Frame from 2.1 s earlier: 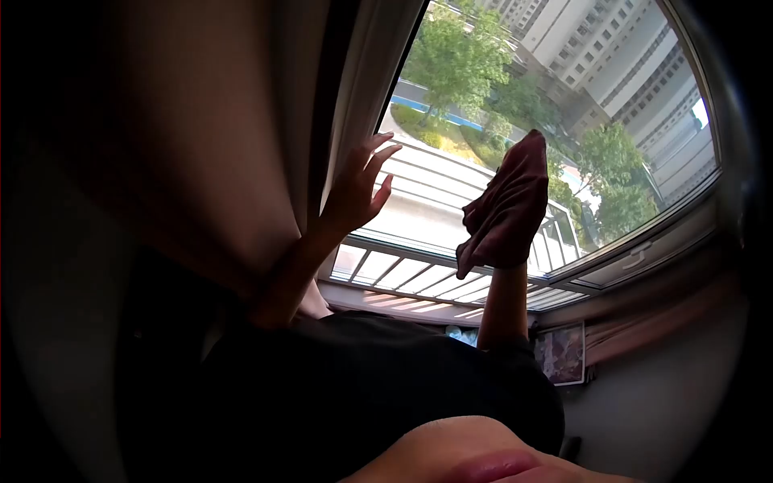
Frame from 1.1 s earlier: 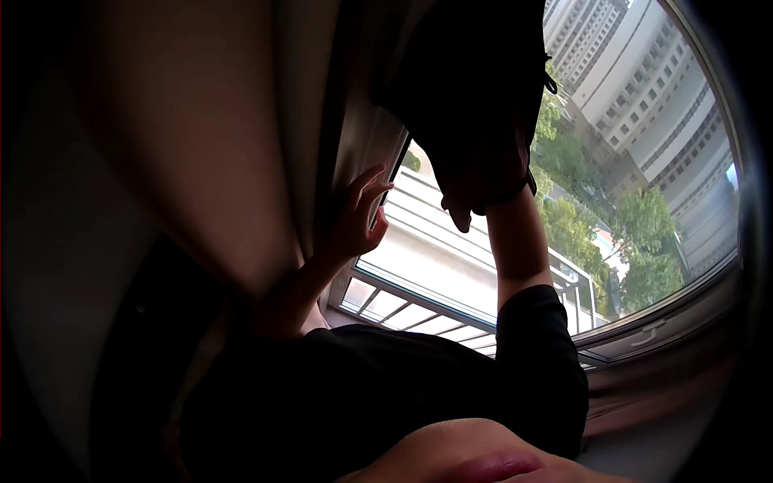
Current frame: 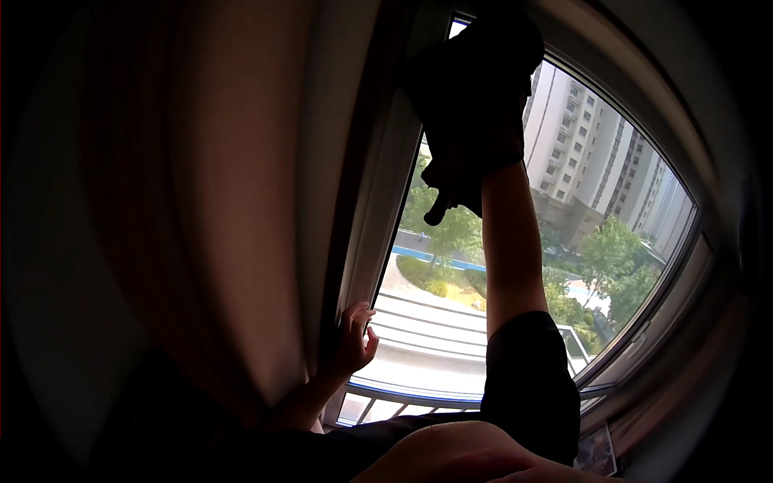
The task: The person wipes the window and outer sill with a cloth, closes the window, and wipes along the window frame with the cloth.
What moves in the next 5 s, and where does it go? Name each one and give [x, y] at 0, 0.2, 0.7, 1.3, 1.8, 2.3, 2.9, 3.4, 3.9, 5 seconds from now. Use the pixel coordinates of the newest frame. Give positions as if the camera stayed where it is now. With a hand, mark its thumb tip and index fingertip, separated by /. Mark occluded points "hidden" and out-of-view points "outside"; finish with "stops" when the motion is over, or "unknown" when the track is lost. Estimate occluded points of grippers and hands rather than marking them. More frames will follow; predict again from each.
dark purple cloth: [471, 103] [477, 97] [437, 132] [498, 161] [418, 256] [531, 166] [424, 273] [521, 150] [493, 121] [472, 169]
left hand: [370, 327]/[373, 310] [368, 327]/[372, 311] [396, 305]/[404, 285] [378, 286]/[382, 264] [390, 291]/[385, 269] [376, 289]/[387, 269] [383, 288]/[383, 271] [376, 290]/[388, 271] [376, 291]/[386, 272] [377, 298]/[389, 277]
right hand: [474, 78]/[488, 55] [481, 70]/[495, 49] [420, 75]/[431, 50] [507, 124]/[518, 106] [408, 249]/[403, 229] [530, 104]/[547, 83] [409, 276]/[407, 256] [518, 117]/[534, 101] [506, 70]/[514, 48] [505, 139]/[489, 129]

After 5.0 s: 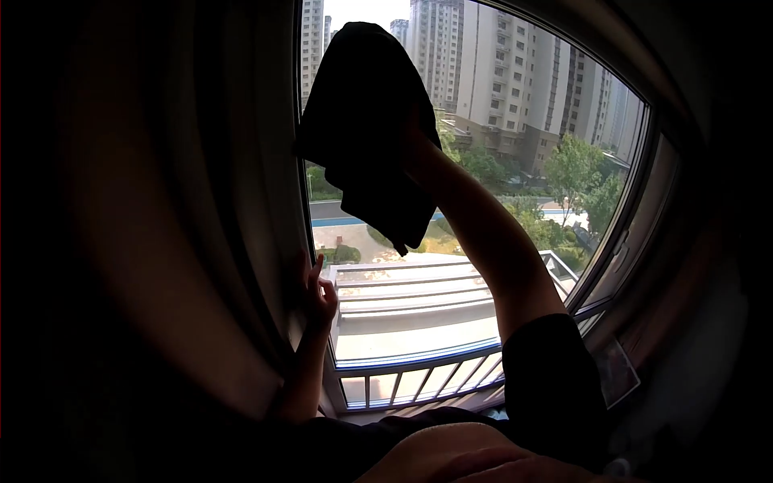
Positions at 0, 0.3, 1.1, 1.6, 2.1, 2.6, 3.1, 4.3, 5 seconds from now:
dark purple cloth: [366, 123] [373, 223] [521, 128] [453, 248] [522, 167] [489, 156] [470, 189] [523, 241] [521, 159]
left hand: [319, 282]/[322, 259] [335, 281]/[313, 253] [403, 300]/[380, 254] [402, 292]/[377, 257] [399, 299]/[375, 256] [400, 297]/[376, 255] [401, 295]/[380, 252] [419, 287]/[421, 263] [501, 264]/[519, 247]
right hand: [391, 81]/[376, 76] [369, 216]/[372, 193] [514, 97]/[525, 83] [447, 251]/[438, 236] [508, 149]/[517, 133] [502, 144]/[514, 127] [472, 176]/[482, 174] [512, 223]/[528, 208] [520, 140]/[531, 112]

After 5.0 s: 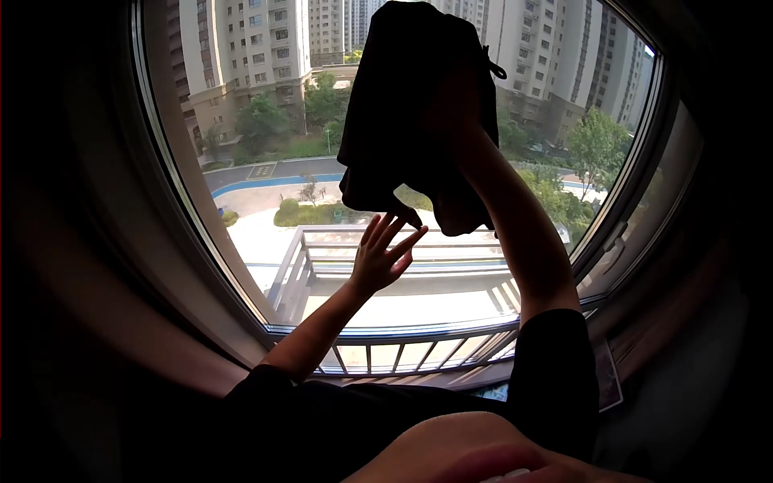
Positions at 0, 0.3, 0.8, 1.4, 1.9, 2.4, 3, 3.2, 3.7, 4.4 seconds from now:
dark purple cloth: [417, 106] [492, 46] [430, 42] [369, 8] [425, 12] [525, 37] [647, 95] [631, 87] [569, 97] [455, 201]
left hand: [408, 248]/[425, 229] [407, 240]/[425, 221] [406, 240]/[424, 220] [405, 250]/[425, 232] [410, 238]/[427, 238] [421, 237]/[433, 232] [441, 233]/[451, 227] [442, 232]/[450, 225] [442, 235]/[455, 227] [418, 269]/[410, 236]
right hand: [414, 80]/[429, 38] [510, 14]/[515, 9] outside outside outside outside [639, 53]/[656, 51] [617, 50]/[632, 46] [616, 86]/[612, 77] [465, 200]/[477, 170]

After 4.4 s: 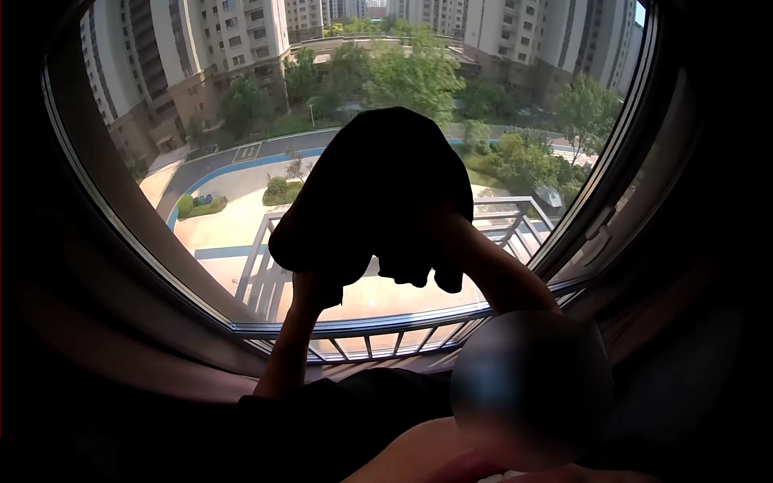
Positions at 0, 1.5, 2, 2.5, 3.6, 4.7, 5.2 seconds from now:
dark purple cloth: [377, 196] [392, 131] [386, 111] [220, 189] [179, 239] [563, 219] [448, 218]
left hand: [351, 270]/[338, 235] [329, 271]/[328, 246] [256, 285]/[254, 267] [206, 301]/[181, 281] [183, 292]/[160, 274] [385, 253]/[347, 224] [391, 245]/[341, 223]
right hand: [391, 192]/[402, 154] [384, 122]/[401, 78] [366, 76]/[399, 39] [198, 182]/[194, 148] [173, 252]/[169, 219] [547, 210]/[560, 200] [437, 217]/[443, 184]

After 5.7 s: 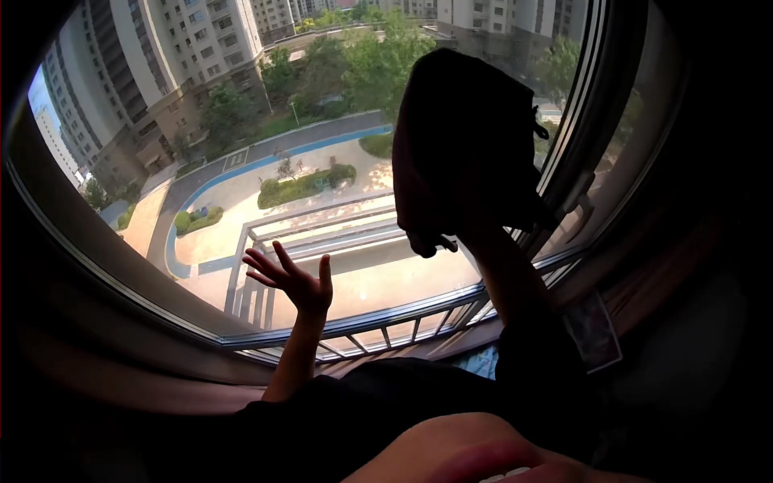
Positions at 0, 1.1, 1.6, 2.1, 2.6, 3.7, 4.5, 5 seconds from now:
dark purple cloth: [466, 145] [472, 166] [320, 126] [173, 271] [145, 308] [485, 242] [436, 274] [227, 305]
left hand: [328, 256]/[273, 243] [309, 280]/[289, 257] [263, 301]/[255, 285] [195, 345]/[179, 336] [168, 355]/[147, 347] [385, 325]/[398, 311] [360, 349]/[374, 338] [209, 363]/[208, 356]
right hand: [419, 141]/[436, 105] [484, 122]/[506, 100] [305, 97]/[314, 66] [159, 268]/[153, 254] [143, 306]/[135, 295] [483, 219]/[503, 201] [417, 262]/[427, 244] [228, 298]/[228, 282]

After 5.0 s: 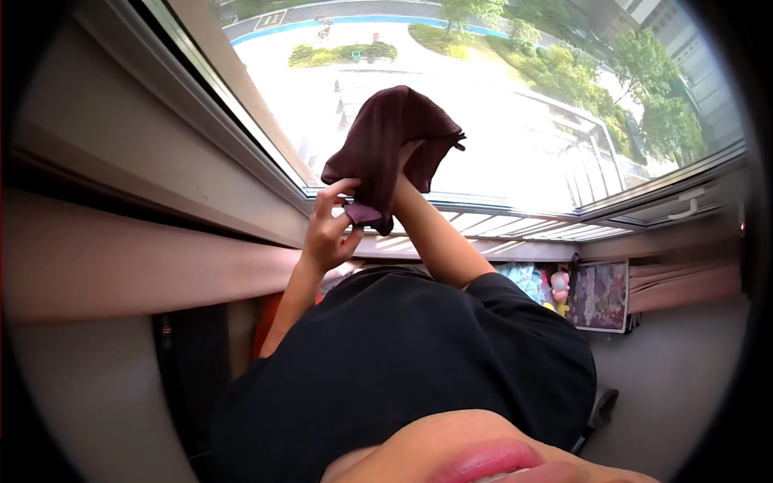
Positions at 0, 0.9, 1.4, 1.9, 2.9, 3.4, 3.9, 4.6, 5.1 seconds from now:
dark purple cloth: [389, 142] [323, 165] [534, 172] [602, 200] [551, 196] [441, 154] [276, 148] [349, 188] [567, 189]
left hand: [357, 224]/[365, 214] [327, 205]/[335, 192] [506, 212]/[518, 210] [559, 238]/[574, 228] [493, 246]/[505, 235] [326, 228]/[335, 216] [263, 239]/[271, 230] [342, 243]/[356, 223] [474, 195]/[503, 168]
right hand: [364, 135]/[371, 114] [309, 172]/[307, 149] [513, 159]/[520, 146] [584, 182]/[591, 176] [527, 176]/[534, 174] [406, 138]/[410, 132] [257, 153]/[264, 125] [347, 191]/[343, 171] [570, 170]/[584, 165]

